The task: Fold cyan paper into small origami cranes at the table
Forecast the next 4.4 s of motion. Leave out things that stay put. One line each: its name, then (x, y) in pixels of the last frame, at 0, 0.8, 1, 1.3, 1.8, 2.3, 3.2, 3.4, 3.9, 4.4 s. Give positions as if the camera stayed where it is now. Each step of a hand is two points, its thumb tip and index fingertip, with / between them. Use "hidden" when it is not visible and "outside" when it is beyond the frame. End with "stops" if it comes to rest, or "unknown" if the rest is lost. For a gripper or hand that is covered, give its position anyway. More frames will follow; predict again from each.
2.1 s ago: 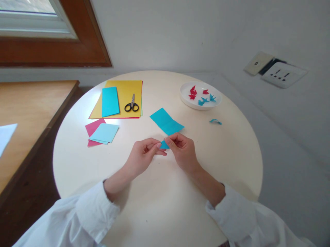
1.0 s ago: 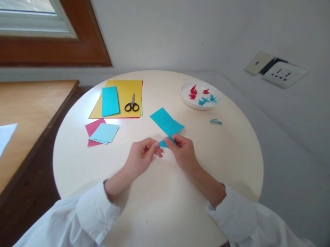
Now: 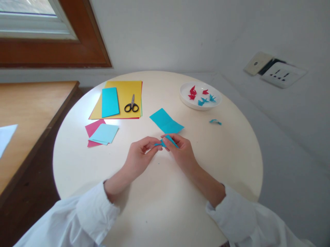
left hand: (164, 147)/(161, 146) (159, 141)/(157, 143) (158, 141)/(158, 143) (157, 145)/(160, 145) (155, 143)/(159, 144) (156, 144)/(159, 145) (155, 143)/(157, 145) (158, 141)/(156, 141) (160, 145)/(158, 145) (157, 143)/(157, 145)
right hand: (163, 138)/(163, 142) (160, 143)/(161, 134) (161, 144)/(163, 137) (164, 144)/(166, 138) (163, 145)/(165, 142) (162, 145)/(161, 143) (166, 144)/(164, 144) (169, 142)/(166, 142) (166, 144)/(164, 144) (164, 143)/(162, 143)

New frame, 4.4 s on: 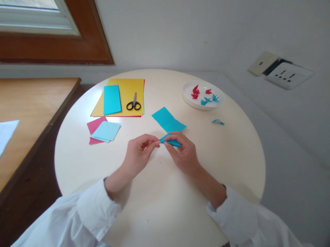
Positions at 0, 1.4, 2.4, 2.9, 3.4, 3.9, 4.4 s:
left hand: (159, 142)/(159, 144) (161, 141)/(159, 143) (164, 140)/(163, 145) stops

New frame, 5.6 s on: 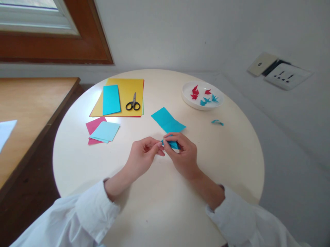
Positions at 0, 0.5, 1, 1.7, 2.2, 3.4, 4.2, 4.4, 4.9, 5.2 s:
small folded cyan origami paper: (171, 144) (172, 145) (171, 144) (168, 141) (163, 141) (154, 145) stops
left hand: (164, 143)/(163, 148) (163, 143)/(165, 146) (163, 143)/(163, 148) (162, 143)/(162, 147) (161, 142)/(160, 148) (162, 142)/(160, 141) (162, 145)/(159, 147) (162, 144)/(158, 147) stops
right hand: (165, 141)/(164, 143) (164, 142)/(164, 144) (164, 141)/(164, 144) (164, 142)/(163, 143) (164, 143)/(163, 142) (162, 143)/(160, 140) (164, 149)/(163, 146) (164, 147)/(165, 147) (162, 146)/(166, 149) (161, 147)/(166, 150)

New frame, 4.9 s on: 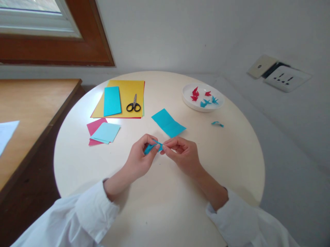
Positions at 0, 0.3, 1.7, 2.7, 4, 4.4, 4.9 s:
small folded cyan origami paper: (153, 148) (153, 147) (153, 147) (153, 144) (153, 145) (153, 146) (161, 142)
left hand: (162, 145)/(155, 148) (164, 145)/(155, 149) (161, 143)/(154, 144) (158, 140)/(147, 141) (158, 142)/(150, 143) (159, 144)/(153, 144) (156, 142)/(155, 140)
right hand: (162, 147)/(166, 150) (161, 149)/(166, 151) (162, 148)/(166, 151) (164, 142)/(168, 133) (163, 144)/(163, 148) (160, 146)/(161, 148) (166, 144)/(166, 147)

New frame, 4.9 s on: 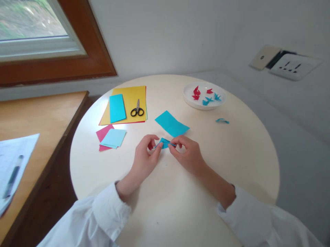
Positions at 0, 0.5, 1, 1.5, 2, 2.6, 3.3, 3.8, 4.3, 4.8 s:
left hand: (160, 144)/(158, 142) (166, 147)/(162, 147) (168, 148)/(160, 143) (168, 148)/(162, 144) (165, 150)/(165, 146) (165, 146)/(161, 146) (164, 148)/(160, 146) (163, 148)/(162, 147) (163, 149)/(162, 149) (163, 148)/(160, 150)
right hand: (170, 145)/(170, 148) (169, 143)/(167, 145) (169, 144)/(164, 147) (168, 145)/(163, 146) (168, 145)/(164, 146) (170, 146)/(161, 146) (167, 144)/(168, 146) (168, 145)/(169, 148) stops

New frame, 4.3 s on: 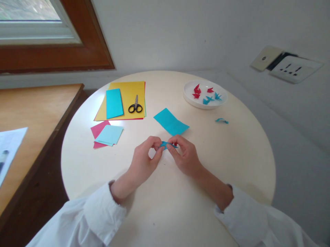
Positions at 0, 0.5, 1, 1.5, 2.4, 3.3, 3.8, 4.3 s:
small folded cyan origami paper: (166, 145) (164, 147) (164, 143) (168, 141) (161, 147) (165, 145) (167, 141) (172, 143)
left hand: (162, 147)/(161, 147) (162, 147)/(160, 149) (163, 145)/(158, 145) (163, 146)/(162, 139) (159, 147)/(159, 149) (160, 147)/(163, 148) (163, 140)/(163, 141) (168, 139)/(169, 142)
right hand: (167, 144)/(168, 148) (168, 145)/(168, 150) (167, 143)/(167, 145) (171, 139)/(172, 137) (163, 149)/(166, 137) (168, 148)/(166, 136) (168, 140)/(167, 134) (173, 143)/(176, 141)

